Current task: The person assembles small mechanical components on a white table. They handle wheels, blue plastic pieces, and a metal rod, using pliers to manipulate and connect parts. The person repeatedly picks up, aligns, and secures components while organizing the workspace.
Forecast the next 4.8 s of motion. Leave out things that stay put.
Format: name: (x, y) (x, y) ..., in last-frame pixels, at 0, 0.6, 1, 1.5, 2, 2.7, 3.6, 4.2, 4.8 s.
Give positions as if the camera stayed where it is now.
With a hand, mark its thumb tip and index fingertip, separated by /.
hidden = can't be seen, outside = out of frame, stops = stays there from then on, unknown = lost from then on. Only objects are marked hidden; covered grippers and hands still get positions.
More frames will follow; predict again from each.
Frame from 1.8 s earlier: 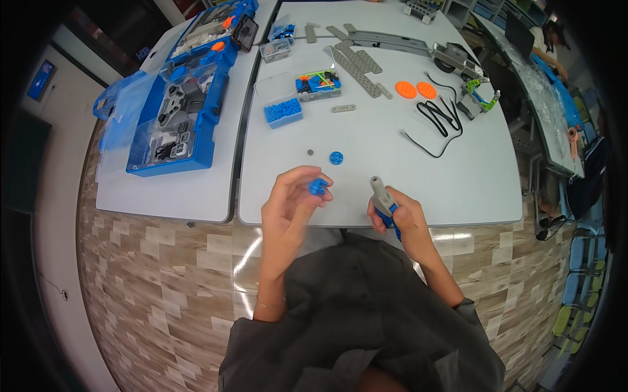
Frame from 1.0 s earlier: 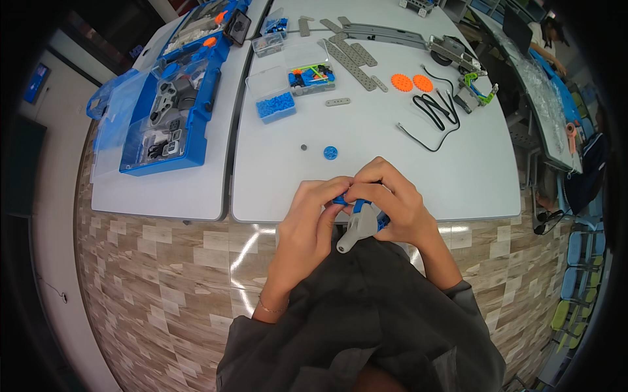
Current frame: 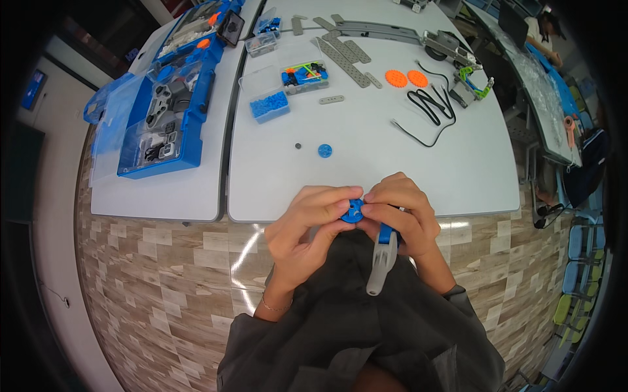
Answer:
gray pliers with blue handles: (386, 245) (385, 240) (382, 231) (380, 194) (367, 210) (388, 206) (439, 188) (385, 186) (391, 158)
small round blue gear: (353, 211) (359, 199) (357, 197) (346, 185) (335, 184) (340, 205) (262, 235) (327, 188) (298, 159)
small blue connector pin: hidden hidden hidden hidden hidden hidden (401, 183) (347, 182) hidden
left hand: (348, 215)/(345, 204) (348, 201)/(351, 198) (349, 200)/(350, 196) (341, 187)/(343, 179) (334, 192)/(335, 171) (338, 215)/(337, 201) (277, 229)/(287, 222) (343, 186)/(337, 184) (266, 112)/(262, 114)
right hand: (352, 221)/(363, 206) (352, 209)/(363, 198) (353, 210)/(361, 191) (353, 194)/(356, 178) (351, 215)/(362, 190) (382, 216)/(380, 179) (430, 188)/(444, 180) (379, 194)/(393, 182) (377, 162)/(387, 140)

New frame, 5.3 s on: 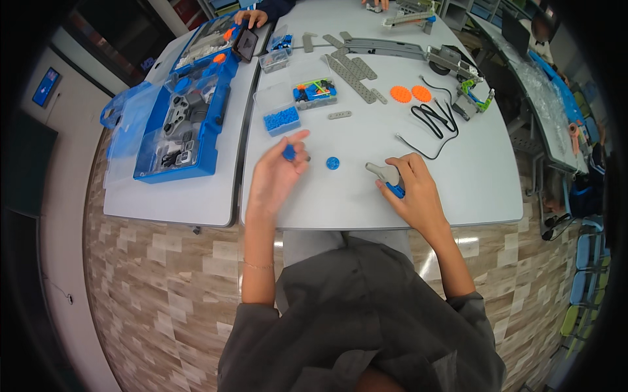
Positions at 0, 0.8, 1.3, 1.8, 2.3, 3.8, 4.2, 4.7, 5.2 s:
gray pliers with blue handles: (394, 180) (367, 188) (369, 193) (377, 209) (400, 201) (381, 201) (381, 203) stops
small round blue gear: (289, 153) (332, 189) (333, 194) (331, 211) (300, 197) (341, 215) (344, 209) (345, 211) (337, 210)
left hand: (282, 134)/(304, 132) (320, 166)/(351, 170) (319, 178)/(348, 172) (331, 214)/(331, 200) (311, 205)/(312, 184) (349, 222)/(344, 200) (348, 217)/(348, 196) (351, 218)/(348, 202) (324, 206)/(321, 190)
right hand: (382, 185)/(391, 164) (372, 198)/(366, 164) (375, 197)/(378, 187) (380, 214)/(389, 201) (389, 206)/(402, 195) (379, 210)/(387, 190) (377, 213)/(388, 193) (374, 207)/(391, 195) (369, 206)/(393, 198)

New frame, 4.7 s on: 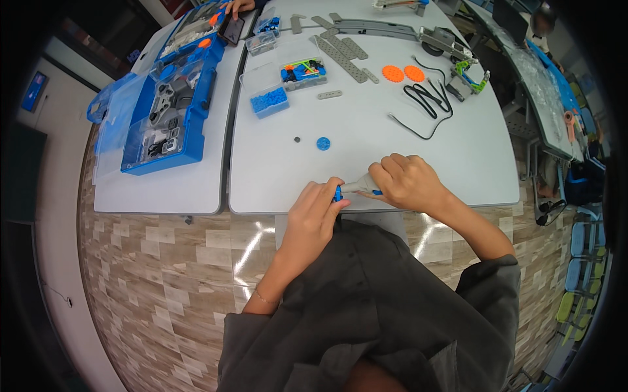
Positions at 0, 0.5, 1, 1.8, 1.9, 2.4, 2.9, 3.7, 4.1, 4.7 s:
gray pliers with blue handles: (376, 185) (373, 188) (378, 163) (300, 86) (298, 86) (297, 85) (332, 85) (385, 175) (366, 194) (358, 207)
small round blue gear: (338, 193) (329, 192) (295, 166) (301, 169) (296, 167) hidden hidden (303, 160) (316, 168) (328, 179)
small blue connector pin: hidden hidden (348, 148) (274, 95) (273, 96) hidden hidden hidden hidden hidden
left hand: (344, 200)/(340, 183) (315, 187)/(311, 172) (304, 172)/(304, 160) (308, 171)/(308, 163) (300, 167)/(304, 161) (262, 97)/(262, 102) (261, 99)/(256, 100) (297, 155)/(310, 141) (314, 170)/(317, 150) (322, 182)/(331, 162)
right hand: (367, 189)/(385, 175) (362, 187)/(387, 179) (355, 167)/(379, 163) (308, 83)/(308, 79) (307, 81)/(306, 78) (301, 93)/(297, 78) (320, 93)/(330, 80) (389, 153)/(350, 173) (362, 189)/(335, 193) (342, 215)/(350, 210)

